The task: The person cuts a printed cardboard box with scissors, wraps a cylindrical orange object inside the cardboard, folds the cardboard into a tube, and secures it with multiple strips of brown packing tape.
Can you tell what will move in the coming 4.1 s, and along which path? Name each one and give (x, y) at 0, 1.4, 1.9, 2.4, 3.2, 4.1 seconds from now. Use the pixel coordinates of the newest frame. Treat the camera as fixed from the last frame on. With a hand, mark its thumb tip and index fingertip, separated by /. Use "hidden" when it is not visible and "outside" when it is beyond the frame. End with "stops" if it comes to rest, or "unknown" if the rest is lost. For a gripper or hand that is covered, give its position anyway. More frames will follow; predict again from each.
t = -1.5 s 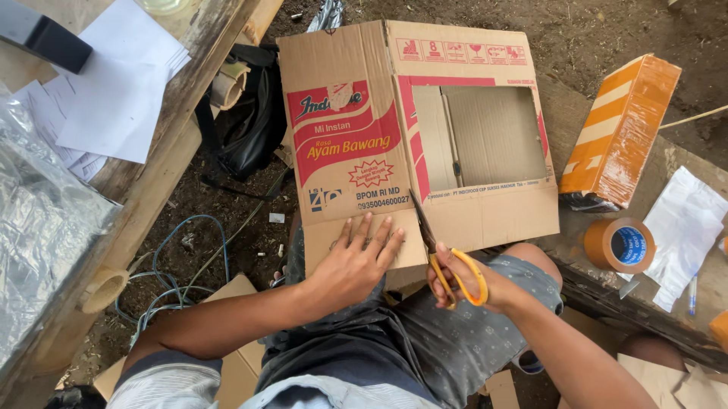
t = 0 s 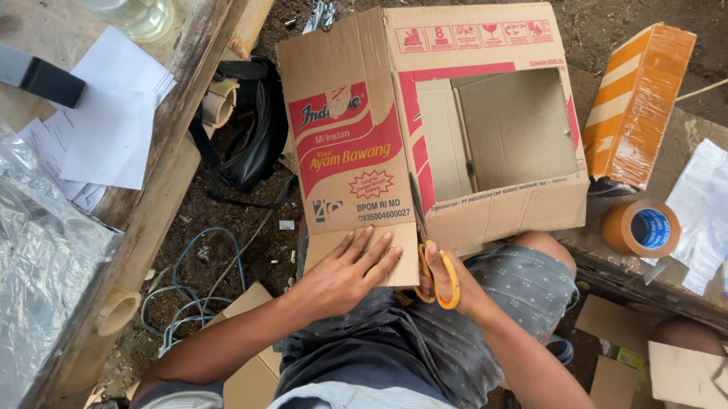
printed Indomie cardboard box: (415, 142) (415, 147) (418, 144) (419, 142) (425, 141) (428, 158)
orange-handled scissors: (429, 252) (424, 212) (421, 192) (415, 176) (407, 154) (436, 172)
left hand: (370, 278)/(395, 247) (362, 284)/(388, 253) (357, 284)/(386, 257) (351, 285)/(384, 259) (349, 290)/(376, 265) (350, 302)/(360, 259)
right hand: (433, 247)/(424, 276) (435, 205)/(418, 238) (416, 174)/(386, 204) (417, 164)/(382, 184) (404, 138)/(370, 163) (406, 200)/(449, 171)

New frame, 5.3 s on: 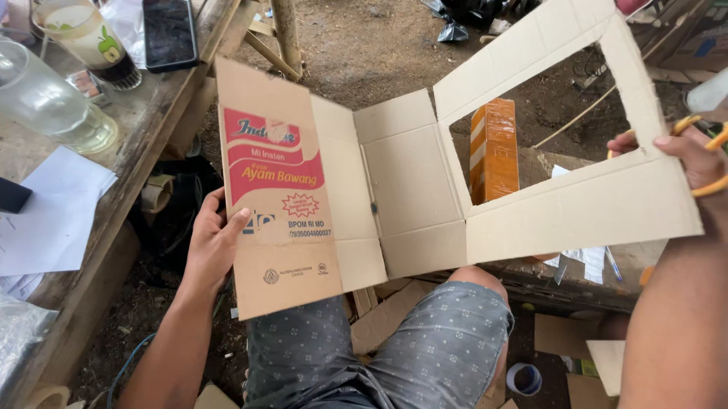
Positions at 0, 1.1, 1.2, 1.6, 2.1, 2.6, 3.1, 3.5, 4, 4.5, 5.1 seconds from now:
printed Indomie cardboard box: (398, 187) (326, 93) (343, 117) (320, 127) (282, 149) (380, 138) (378, 163) (415, 187) (486, 180) (339, 125) (389, 187)
orange-handled scissors: (705, 139) (660, 3) (650, 3) (625, 1) (522, 28) (533, 188) (549, 175) (566, 102) (572, 25) (547, 188) (529, 305)
left hand: (247, 209)/(240, 188) (261, 220)/(243, 165) (292, 228)/(284, 182) (290, 285)/(283, 254) (307, 295)/(287, 267) (370, 244)/(346, 201) (375, 261)/(378, 247) (368, 331)/(373, 274) (426, 263)/(405, 195) (306, 238)/(308, 219) (295, 292)/(293, 272)
right hand: (653, 140)/(617, 140) (621, 24)/(649, 5) (621, 20)/(646, 8) (604, 12)/outside (494, 39)/(519, 27) (506, 197)/(510, 188) (499, 190)/(506, 170) (536, 132)/(525, 135) (548, 67)/(555, 77) outside (511, 309)/(518, 314)

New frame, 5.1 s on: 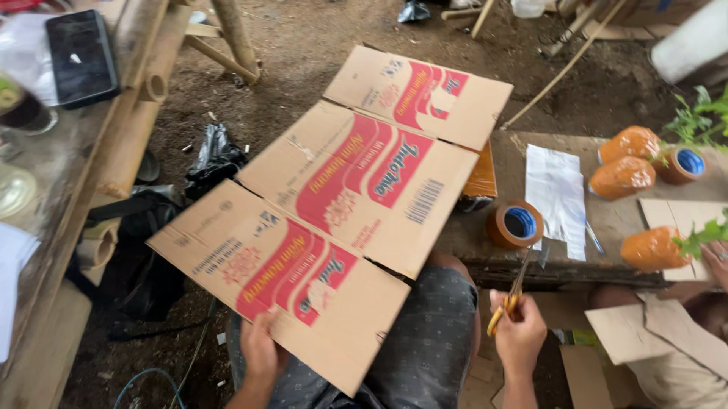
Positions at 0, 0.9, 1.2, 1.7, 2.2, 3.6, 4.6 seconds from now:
printed Indomie cardboard box: (358, 187) (340, 147) (345, 155) (341, 155) (337, 160) (339, 198) (369, 132)
orange-handled scissors: (511, 295) (470, 386) (470, 386) (470, 386) (470, 386) hidden hidden
orange tape-wrapped package: (480, 176) (480, 176) (480, 176) (480, 176) (480, 176) (501, 205) (253, 202)
small dark cutter blade: (414, 235) (414, 235) (415, 238) (476, 244) (551, 252) hidden (504, 245)
left hand: (274, 311)/(270, 290) (222, 236)/(231, 206) (222, 245)/(232, 213) (222, 262)/(232, 228) (216, 274)/(222, 242) (250, 301)/(253, 281) (249, 213)/(263, 204)
right hand: (495, 297)/(502, 301) (420, 239)/(415, 225) (418, 239)/(417, 232) (497, 238)/(498, 231) (558, 255)/(557, 248) (520, 244)/(550, 211) (292, 243)/(300, 193)

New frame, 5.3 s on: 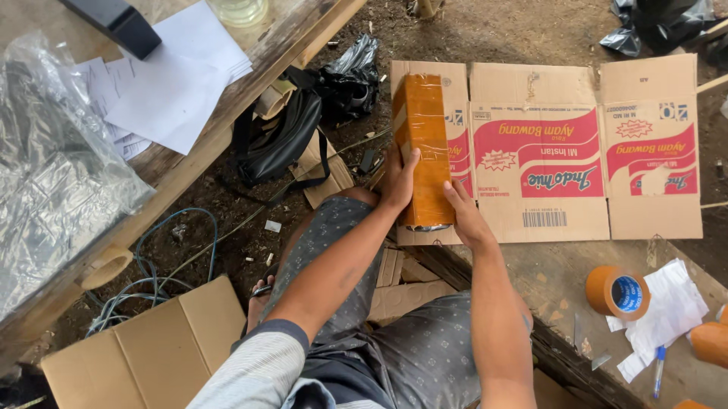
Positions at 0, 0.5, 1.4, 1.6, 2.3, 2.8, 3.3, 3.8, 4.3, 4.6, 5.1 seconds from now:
printed Indomie cardboard box: (539, 153) (535, 151) (538, 153) (538, 152) (543, 167) (544, 165) (546, 155) (551, 154) (544, 158) (544, 155) (538, 149)
orange tape-wrapped package: (424, 153) (423, 158) (422, 168) (421, 169) (414, 170) (415, 170) (425, 165) (453, 170) (446, 169) (439, 165) (416, 141)
left hand: (417, 147)/(398, 133) (413, 146)/(399, 133) (411, 160)/(400, 146) (414, 160)/(403, 145) (406, 164)/(401, 144) (406, 160)/(399, 143) (409, 158)/(390, 140) (445, 176)/(429, 148) (440, 167)/(427, 143) (431, 164)/(423, 139) (414, 134)/(408, 107)
right hand: (446, 187)/(439, 178) (446, 189)/(437, 185) (443, 203)/(437, 199) (443, 202)/(438, 199) (439, 201)/(434, 197) (439, 203)/(447, 187) (455, 199)/(456, 184) (483, 190)/(472, 182) (478, 181)/(463, 188) (476, 181)/(459, 181) (445, 167)/(440, 163)

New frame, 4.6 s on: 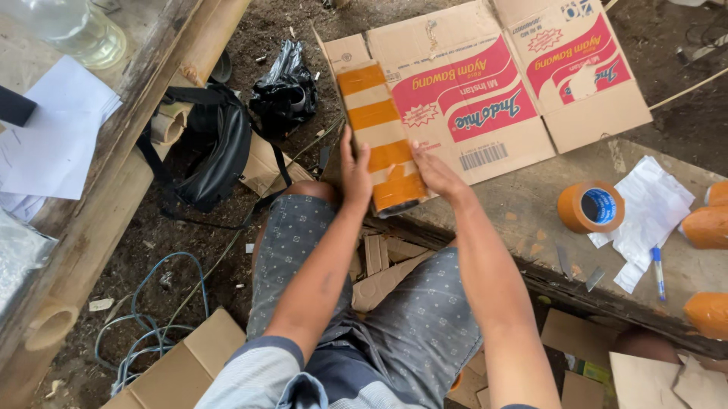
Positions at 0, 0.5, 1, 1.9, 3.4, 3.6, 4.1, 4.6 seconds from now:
printed Indomie cardboard box: (466, 97) (462, 93) (448, 84) (466, 76) (444, 89) (438, 86) (436, 90) (442, 85)
orange tape-wrapped package: (381, 140) (351, 124) (360, 121) (419, 125) (367, 108) (371, 105) hidden hidden
left hand: (363, 140)/(351, 120) (336, 117)/(325, 94) (351, 120)/(328, 93) (433, 116)/(395, 87) (381, 145)/(356, 105) (388, 142)/(361, 104) (385, 135)/(365, 101) (400, 136)/(385, 100)
right hand: (415, 143)/(406, 149) (377, 139)/(379, 138) (379, 135)/(381, 117) (416, 128)/(411, 122) (368, 94)/(366, 59) (372, 96)/(360, 62) (370, 82)/(371, 83) (382, 76)/(381, 88)

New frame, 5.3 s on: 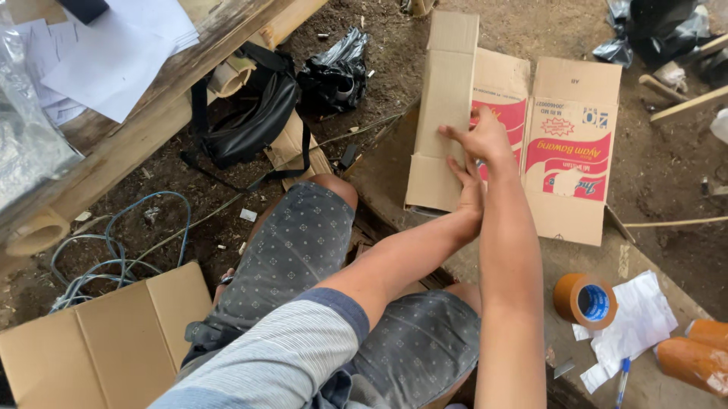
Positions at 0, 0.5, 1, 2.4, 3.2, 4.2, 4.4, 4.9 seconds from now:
printed Indomie cardboard box: (512, 136) (509, 131) (516, 134) (509, 151) (508, 143) (523, 156) (524, 153) (528, 160)
left hand: (470, 188)/(474, 158) (444, 157)/(419, 122) (431, 152)/(426, 123) (443, 148)/(446, 113) (441, 153)/(446, 119) (457, 180)/(486, 148) (460, 181)/(482, 151) (479, 161)/(454, 114)
right hand: (441, 130)/(473, 115) (465, 140)/(465, 128) (473, 142)/(469, 129) (432, 157)/(448, 132) (453, 118)/(464, 96) (485, 155)/(490, 138) (497, 138)/(483, 159) (498, 144)/(490, 142)

